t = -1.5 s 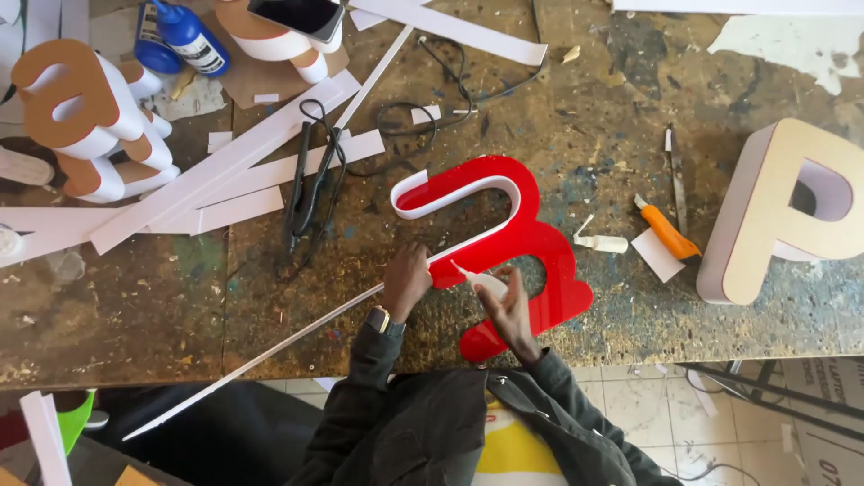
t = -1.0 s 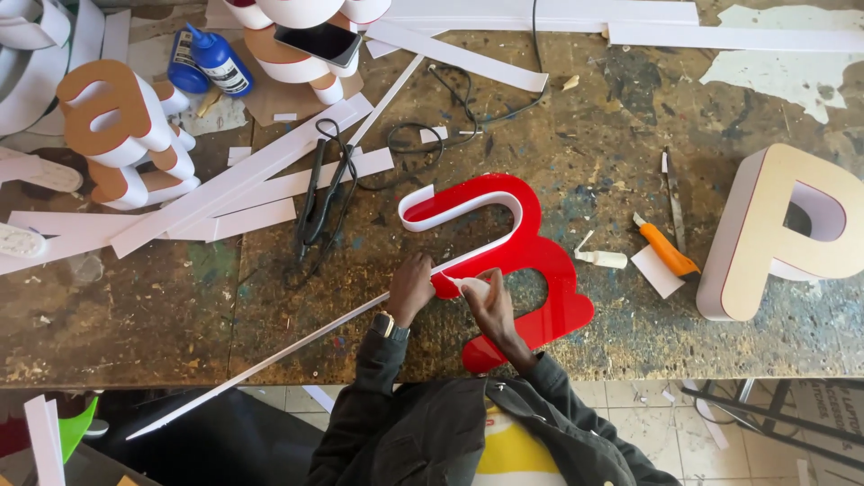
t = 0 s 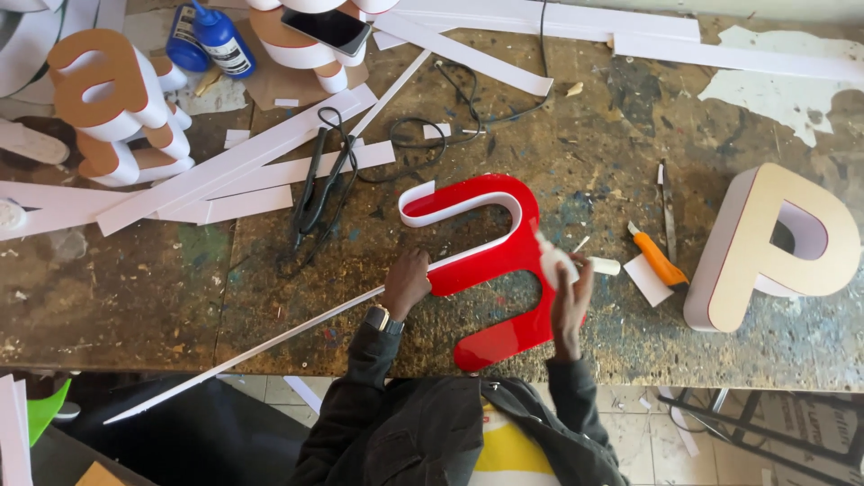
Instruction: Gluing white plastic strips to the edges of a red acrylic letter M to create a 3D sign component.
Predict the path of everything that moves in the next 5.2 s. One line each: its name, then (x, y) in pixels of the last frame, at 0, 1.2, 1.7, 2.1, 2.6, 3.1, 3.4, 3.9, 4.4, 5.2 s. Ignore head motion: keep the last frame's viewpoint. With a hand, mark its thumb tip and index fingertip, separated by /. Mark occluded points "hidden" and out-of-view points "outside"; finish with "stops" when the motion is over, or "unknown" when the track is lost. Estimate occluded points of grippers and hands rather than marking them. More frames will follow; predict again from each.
red acrylic letter M: (489, 263) (491, 261) (489, 259) (489, 262) (489, 273) (489, 296) (488, 304) (495, 284) (503, 264) (502, 264)
long white plastic strip: (419, 271) (421, 269) (420, 268) (420, 256) (431, 232) (462, 227) (471, 228) (482, 219) stops
small white glue squeeze bottle: (555, 263) (568, 207) stops
small white spray bottle with long nozzle: (601, 265) (526, 278) (602, 242) stops
left hand: (420, 280)/(428, 269) (420, 280)/(424, 269) (420, 276)/(422, 266) (420, 257)/(424, 257) (430, 235)/(439, 235) (461, 230)/(470, 232) (479, 233)/(485, 232) (478, 218)/(485, 223) (484, 211)/(488, 211) (469, 206)/(480, 205)
right hand: (559, 262)/(567, 254) (510, 284)/(523, 275) (547, 326)/(545, 274) (519, 351)/(522, 309) (465, 365)/(475, 325) (414, 348)/(441, 317) (411, 344)/(429, 311) (502, 240)/(498, 251) (489, 249)/(493, 257) (491, 246)/(494, 253)

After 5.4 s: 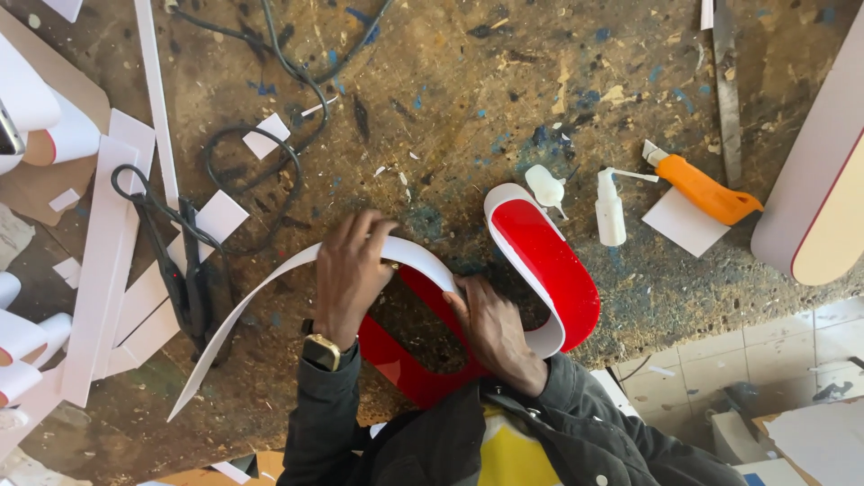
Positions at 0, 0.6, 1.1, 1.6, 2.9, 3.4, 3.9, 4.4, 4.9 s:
left hand: (379, 246)/(393, 227) (381, 264)/(388, 251) (390, 278)/(395, 263) (393, 280)/(399, 270) (400, 297)/(401, 261) (394, 290)/(403, 260) (395, 282)/(402, 259) (396, 284)/(402, 257) (392, 277)/(402, 256)
right hand: (442, 297)/(458, 289) (443, 297)/(453, 287) (442, 298)/(454, 286) (440, 297)/(451, 283) (441, 298)/(441, 272) (443, 295)/(442, 267) stops

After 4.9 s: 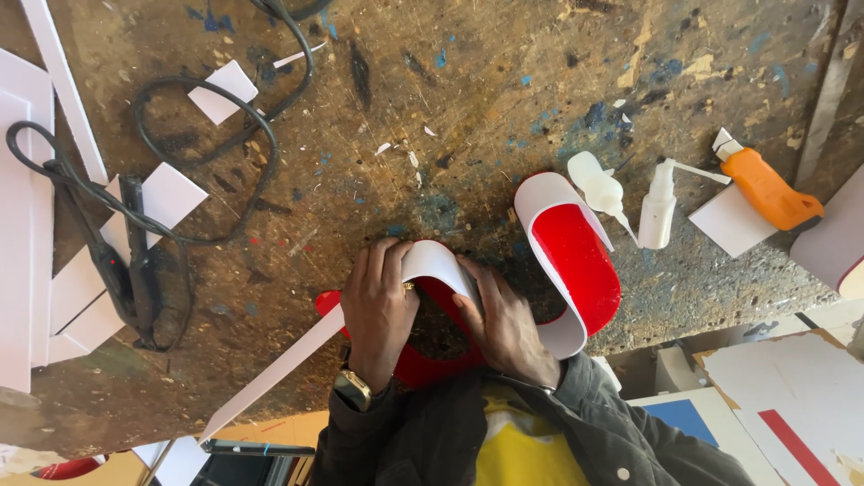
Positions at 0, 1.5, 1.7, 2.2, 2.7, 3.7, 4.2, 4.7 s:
red acrylic letter M: (470, 324) (471, 298) (464, 291) (468, 309) (464, 310) (468, 311) (473, 304) (469, 304)
long white plastic strip: (429, 257) (425, 217) (427, 213) (429, 239) (427, 238) (426, 240) (425, 234) (420, 237)
small white glue squeeze bottle: (595, 184) (542, 335) (488, 331) (457, 319) (449, 311) (573, 278) (617, 129) (617, 129)
small white spray bottle with long nozzle: (657, 209) (657, 209) (657, 209) (657, 209) (657, 209) (657, 209) (654, 186) (521, 326)
left hand: (395, 271)/(409, 249) (404, 238)/(404, 225) (407, 238)/(404, 225) (399, 253)/(401, 245) stops
right hand: (453, 294)/(457, 255) (501, 372)/(548, 329) (468, 367)/(498, 328) (438, 344)/(465, 336) (428, 336)/(456, 326) (560, 307)/(602, 305) (627, 206)/(690, 196) (526, 373)/(514, 355)

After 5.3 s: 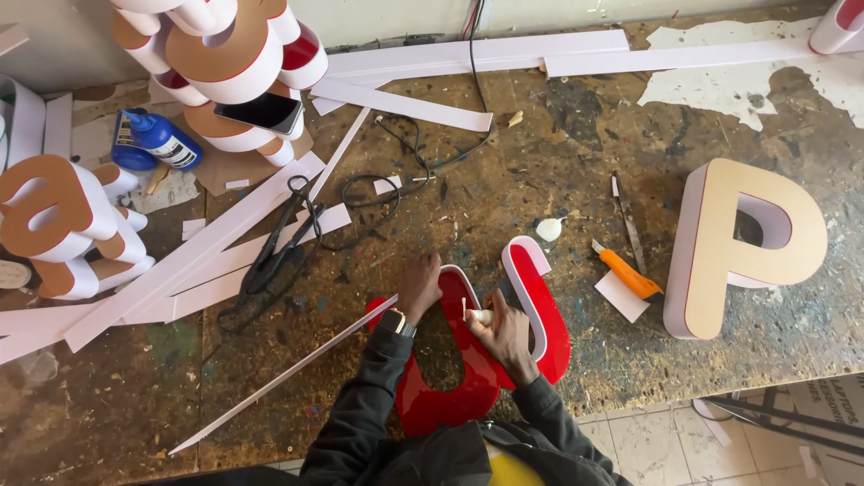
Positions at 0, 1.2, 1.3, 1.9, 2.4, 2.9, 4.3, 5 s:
red acrylic letter M: (467, 335) (470, 332) (466, 334) (441, 343) (439, 336) (451, 302) (459, 293) (451, 302)
long white plastic strip: (450, 267) (451, 265) (450, 264) (468, 268) (475, 274) (478, 264) (470, 267) (467, 275)
small white spray bottle with long nozzle: (479, 317) (593, 254) stops
left hand: (431, 284)/(436, 269) (435, 283)/(430, 269) (433, 280)/(430, 272) (450, 270)/(449, 278) (460, 272)/(464, 272) (456, 270)/(463, 265) (444, 282)/(452, 262) (437, 300)/(443, 290)
right hand: (464, 315)/(484, 309) (538, 331)/(537, 340) (528, 338)/(527, 347) (497, 381)/(502, 391) (481, 399)/(493, 423) (489, 264)/(487, 275) stops

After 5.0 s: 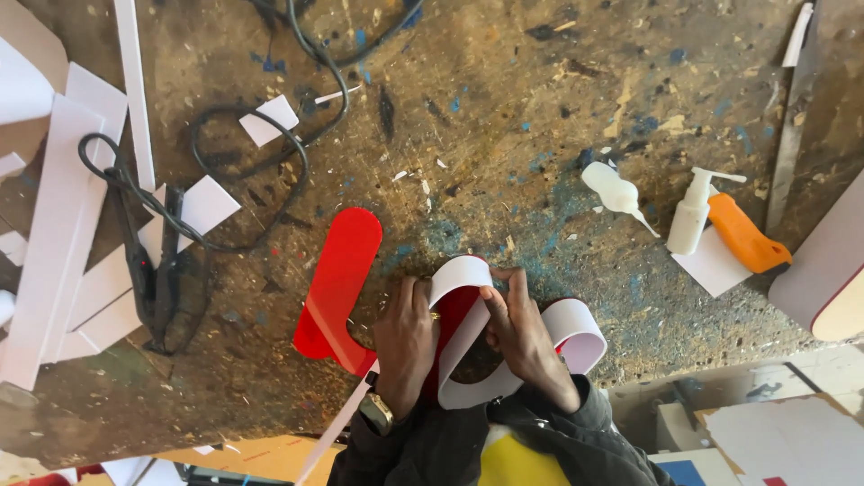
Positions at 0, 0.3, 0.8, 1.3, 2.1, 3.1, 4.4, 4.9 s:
red acrylic letter M: (439, 335) (435, 334) (433, 334) (432, 329) (430, 327) (427, 334) (430, 339) (425, 364)
long white plastic strip: (460, 270) (460, 271) (458, 272) (456, 270) (458, 271) (453, 274) (468, 272) (465, 298)
small white glue squeeze bottle: (612, 189) (612, 189) (612, 189) (612, 189) (612, 189) (612, 189) (538, 310) (514, 322)
left hand: (421, 302)/(428, 287) (428, 302)/(431, 286) (439, 309)/(434, 288) (437, 306)/(433, 278) (434, 302)/(437, 273) (419, 306)/(432, 284) (438, 291)/(433, 293) (445, 323)/(436, 316)
right hand: (485, 293)/(486, 279) (482, 291)/(484, 278) (481, 291)/(485, 279) (474, 286)/(466, 257) (478, 282)/(469, 261) (469, 290)/(453, 261) (517, 343)/(541, 314) (486, 326)/(517, 315)

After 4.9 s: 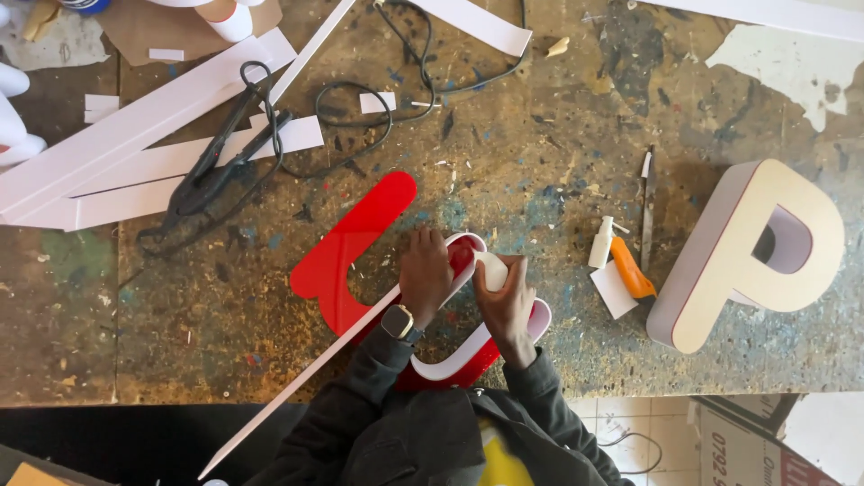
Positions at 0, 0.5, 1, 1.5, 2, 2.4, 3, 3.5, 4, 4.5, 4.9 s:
small white glue squeeze bottle: (493, 270) (483, 265) (477, 271) (470, 275) (500, 281) (546, 200) stops
small white spray bottle with long nozzle: (602, 244) (602, 244) (602, 244) (602, 244) (602, 244) (602, 244) (578, 240) (567, 265) (499, 275) (494, 278) (541, 235)
left hand: (444, 259)/(441, 247) (474, 262)/(438, 247) (454, 267)/(439, 251) (443, 267)/(437, 246) (446, 266)/(445, 241) (436, 269)/(437, 240) (439, 264)/(438, 246) (441, 263)/(434, 243) (462, 265)/(436, 244) (454, 260)/(444, 242) (437, 265)/(434, 241)
right hand: (474, 265)/(497, 261) (471, 257)/(493, 256) (464, 263)/(487, 261) (457, 268)/(478, 262) (489, 278)/(509, 272) (544, 204)/(566, 185) (569, 243)/(588, 242) (591, 267)/(561, 263) (481, 275)/(497, 285) (476, 272)/(490, 281) (534, 236)/(556, 239)

